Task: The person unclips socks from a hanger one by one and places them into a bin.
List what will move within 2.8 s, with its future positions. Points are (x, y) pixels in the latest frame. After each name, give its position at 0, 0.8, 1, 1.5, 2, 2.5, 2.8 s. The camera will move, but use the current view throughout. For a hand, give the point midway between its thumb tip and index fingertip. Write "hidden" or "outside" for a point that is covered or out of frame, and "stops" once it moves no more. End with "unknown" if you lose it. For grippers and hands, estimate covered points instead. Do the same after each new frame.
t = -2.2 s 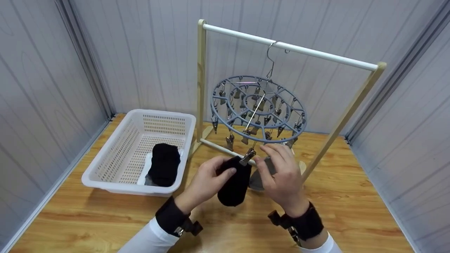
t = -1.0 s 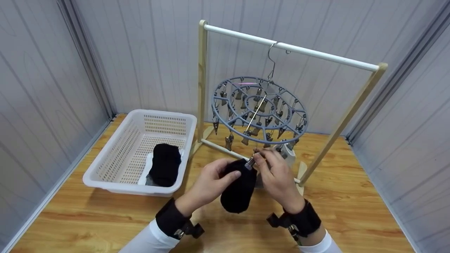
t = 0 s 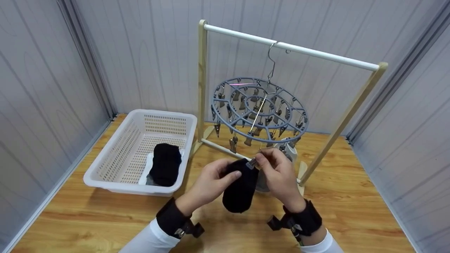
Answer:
black sock: (240, 186) (237, 184) (234, 182) (226, 173) (221, 170) (215, 166) (210, 162)
left hand: (238, 169) (236, 169) (233, 166) (224, 157) (218, 153) (212, 149) (207, 145)

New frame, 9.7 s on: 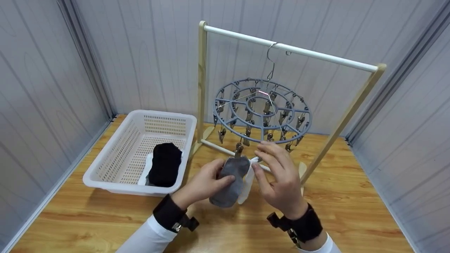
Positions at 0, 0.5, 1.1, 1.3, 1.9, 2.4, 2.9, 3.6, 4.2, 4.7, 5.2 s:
gray sock: (230, 183) (231, 186) (233, 186) (234, 187) (235, 188) (235, 188) (236, 189) (224, 194) (219, 192) (216, 187) (208, 180)
left hand: (230, 173) (235, 178) (236, 178) (237, 179) (237, 181) (237, 181) (235, 184) (230, 186) (226, 183) (221, 180) (213, 173)
right hand: (252, 156) (248, 157) (250, 152) (251, 150) (250, 150) (250, 153) (252, 155) (254, 153) (252, 153) (263, 149) (269, 144)

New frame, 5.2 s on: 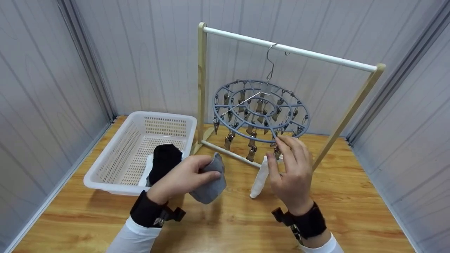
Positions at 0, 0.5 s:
gray sock: (209, 181) (196, 169)
left hand: (214, 173) (199, 160)

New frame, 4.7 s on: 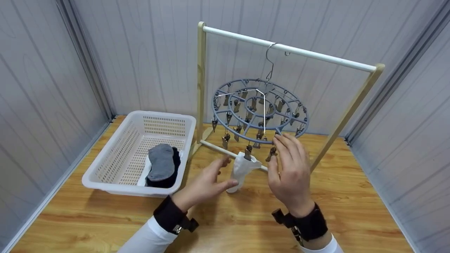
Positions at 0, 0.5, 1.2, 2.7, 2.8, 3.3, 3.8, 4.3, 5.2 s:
white sock: (241, 171) (239, 170) (232, 182) (239, 191) (238, 192) (238, 193) (239, 193) (240, 193) (234, 195)
left hand: (232, 166) (233, 166) (235, 174) (243, 186) (243, 186) (243, 186) (243, 188) (244, 188) (234, 191)
right hand: (272, 146) (265, 148) (262, 150) (254, 153) (254, 153) (250, 151) (251, 152) (254, 152) (259, 152)

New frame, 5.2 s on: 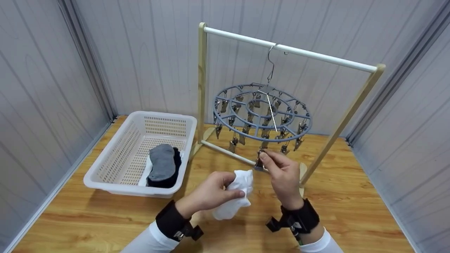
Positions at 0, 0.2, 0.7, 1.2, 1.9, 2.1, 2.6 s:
white sock: (235, 195) (232, 192) (226, 188) (219, 176) (183, 149) (171, 153) (167, 159)
left hand: (235, 191) (233, 188) (226, 183) (216, 173) (178, 142) (167, 140) (165, 143)
right hand: (259, 152) (259, 151) (257, 151) (265, 149) (274, 142) stops

